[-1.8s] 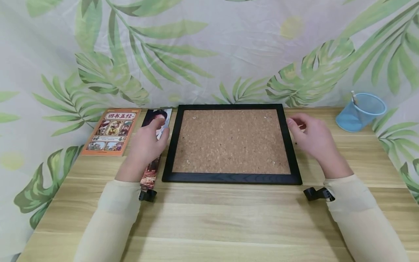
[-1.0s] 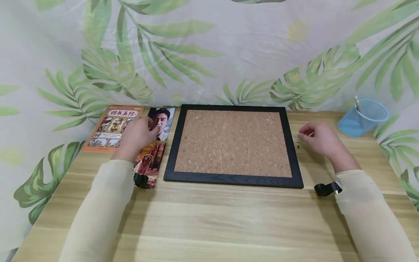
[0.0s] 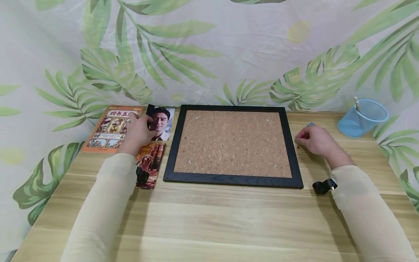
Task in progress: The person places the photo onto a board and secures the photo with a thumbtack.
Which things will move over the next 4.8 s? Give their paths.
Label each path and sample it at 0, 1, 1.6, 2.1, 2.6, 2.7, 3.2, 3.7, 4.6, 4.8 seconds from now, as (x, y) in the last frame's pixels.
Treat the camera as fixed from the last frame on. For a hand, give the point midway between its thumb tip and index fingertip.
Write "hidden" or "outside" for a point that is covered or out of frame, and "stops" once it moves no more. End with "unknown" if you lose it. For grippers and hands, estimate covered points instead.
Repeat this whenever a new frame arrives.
photo of a man: (158, 123) (155, 124) (178, 133) (198, 137) (207, 139) (207, 140) (210, 140) stops
small metal thumbtack: (297, 140) (299, 140) (300, 137) (290, 136) (280, 138) (277, 138) (261, 138) (244, 134) (218, 124) (216, 123)
left hand: (148, 126) (142, 123) (162, 133) (181, 137) (191, 139) (192, 140) (196, 141) stops
right hand: (288, 139) (291, 138) (291, 135) (282, 136) (271, 139) (269, 140) (254, 140) (239, 136) (212, 125) (210, 124)

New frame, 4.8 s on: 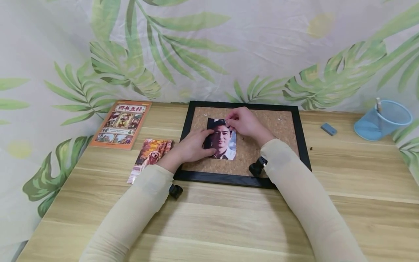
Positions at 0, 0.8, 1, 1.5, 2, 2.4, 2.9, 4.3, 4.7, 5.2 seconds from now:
left hand: (207, 140) (207, 140) (208, 140) (208, 140) (208, 141) (207, 141) (192, 138) (143, 156) (141, 153) (136, 147)
right hand: (219, 122) (215, 120) (215, 120) (215, 119) (216, 121) (221, 121) (238, 125) (304, 144) stops

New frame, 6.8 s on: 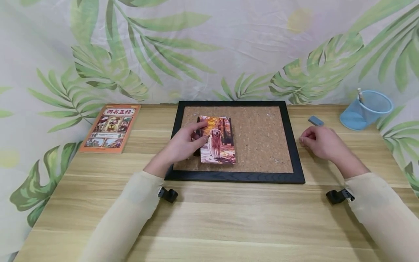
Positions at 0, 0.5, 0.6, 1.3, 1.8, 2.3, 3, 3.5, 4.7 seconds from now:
photo of a golden dog: (216, 140) (233, 139) (237, 139) (251, 138) stops
small metal thumbtack: (301, 140) (296, 137) (295, 138) (284, 134) (267, 128) (252, 119) stops
left hand: (200, 129) (218, 128) (221, 128) (234, 128) stops
right hand: (292, 139) (289, 137) (287, 137) (276, 136) (259, 128) (245, 120) (242, 120) (242, 121) (246, 121)

